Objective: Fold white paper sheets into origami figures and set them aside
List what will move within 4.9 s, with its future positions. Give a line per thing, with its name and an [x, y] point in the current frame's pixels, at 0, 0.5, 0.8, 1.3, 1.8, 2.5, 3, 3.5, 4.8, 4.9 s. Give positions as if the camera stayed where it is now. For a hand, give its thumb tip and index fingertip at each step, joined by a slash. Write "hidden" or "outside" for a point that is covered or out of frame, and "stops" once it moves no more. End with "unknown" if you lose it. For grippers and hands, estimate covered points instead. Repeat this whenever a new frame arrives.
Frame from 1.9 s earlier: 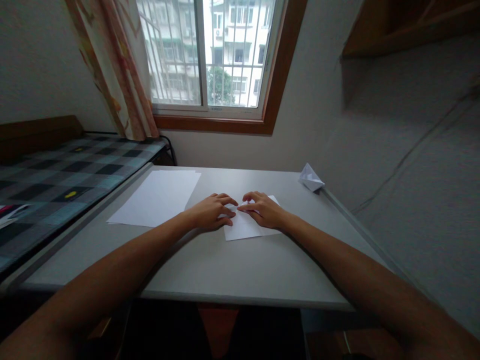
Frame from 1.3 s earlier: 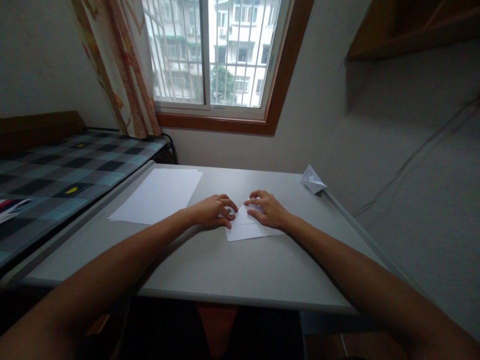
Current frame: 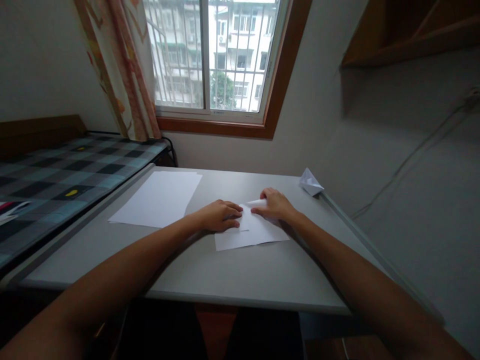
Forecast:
white origami paper sheet: [251, 224] [243, 222] [242, 223] [243, 225] [243, 226] [243, 227] stops
left hand: [239, 225]/[243, 219] [235, 216]/[238, 207] [235, 216]/[243, 209] [234, 216]/[241, 210] [235, 217]/[242, 211] [234, 217]/[243, 211] [234, 217]/[242, 209] [234, 218]/[242, 212] [230, 212]/[231, 207] [230, 212]/[233, 208]
right hand: [253, 210]/[261, 200] [258, 213]/[248, 212] [256, 217]/[247, 217] [252, 217]/[237, 210] [254, 218]/[240, 211] [251, 216]/[243, 212] [251, 220]/[243, 215] [250, 219]/[243, 216] [247, 222]/[244, 219] [247, 223]/[243, 218]

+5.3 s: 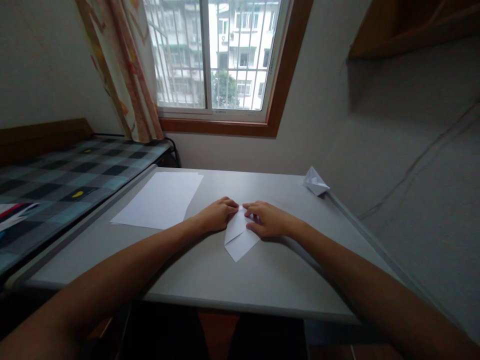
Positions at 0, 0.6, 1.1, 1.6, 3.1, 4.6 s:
left hand: [236, 214]/[242, 216] [241, 221]/[242, 216] [242, 222]/[244, 216] [241, 221]/[244, 216] [241, 222]/[243, 214] [239, 221]/[243, 206]
right hand: [250, 226]/[246, 220] [254, 221]/[246, 218] [255, 221]/[247, 219] [245, 218]/[241, 212] [260, 219]/[255, 216] [255, 217]/[255, 210]

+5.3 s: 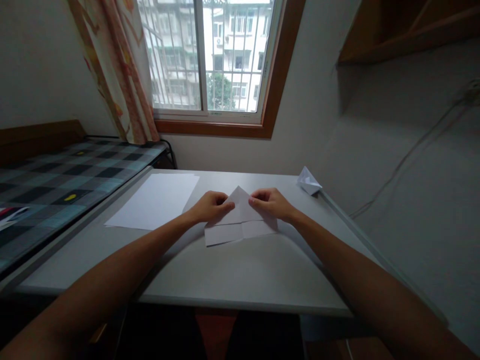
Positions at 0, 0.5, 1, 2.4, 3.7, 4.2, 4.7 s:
left hand: [234, 204]/[230, 211] [230, 203]/[220, 213] [225, 195]/[213, 210] [233, 219]/[229, 221] [234, 224]/[234, 223] [227, 211]/[230, 204] [227, 210]/[233, 208]
right hand: [250, 201]/[250, 204] [253, 195]/[253, 199] [256, 199]/[259, 205] [257, 212]/[262, 215] [256, 219]/[256, 222] [255, 206]/[255, 209] [252, 208]/[251, 208]

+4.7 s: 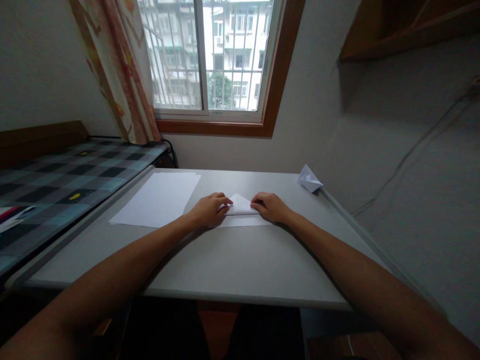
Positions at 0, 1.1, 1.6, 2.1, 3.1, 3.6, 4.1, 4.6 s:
left hand: [228, 207]/[233, 205] [239, 225]/[245, 212] [239, 225]/[245, 213] [223, 222]/[225, 219] [205, 223]/[210, 220] [227, 211]/[223, 204] [226, 207]/[225, 197] [228, 212]/[229, 211]
right hand: [252, 205]/[251, 206] [247, 209]/[247, 209] [248, 209]/[250, 199] [254, 210]/[259, 194] [270, 210]/[267, 198] [268, 211]/[261, 206] [260, 212]/[254, 202] [265, 207]/[257, 208]

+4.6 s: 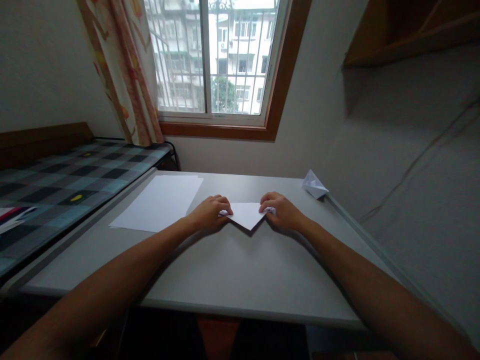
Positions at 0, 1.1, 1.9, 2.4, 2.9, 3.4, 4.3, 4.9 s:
white origami paper sheet: [247, 214] [246, 221] [246, 225] [246, 222] [249, 222] [249, 223] [254, 221] [255, 222]
left hand: [231, 218]/[232, 217] [230, 218]/[233, 209] [234, 221]/[234, 218] [232, 214]/[231, 209] [240, 210]/[240, 208] [240, 209]/[238, 210] [243, 211]/[242, 214] [242, 210]/[240, 217]
right hand: [269, 213]/[261, 214] [257, 219]/[255, 207] [253, 217]/[253, 216] [256, 213]/[256, 210] [251, 211]/[249, 208] [252, 211]/[252, 212] stops

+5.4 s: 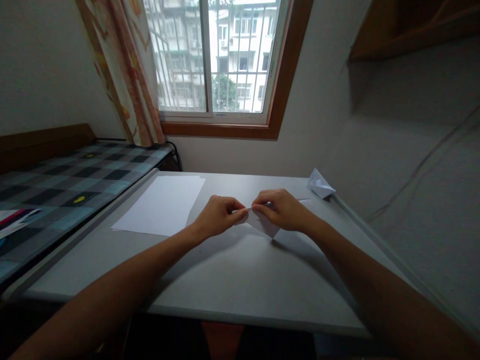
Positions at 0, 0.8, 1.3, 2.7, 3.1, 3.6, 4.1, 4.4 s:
white origami paper sheet: [259, 220] [259, 212] [252, 207] [251, 204] [249, 205] [251, 205] stops
right hand: [256, 207]/[254, 211] [262, 202]/[262, 207] [255, 204]/[255, 206] [257, 203]/[256, 205] [252, 206]/[251, 207] [258, 205]/[259, 206] [263, 205]/[264, 205] [264, 205]/[265, 206]

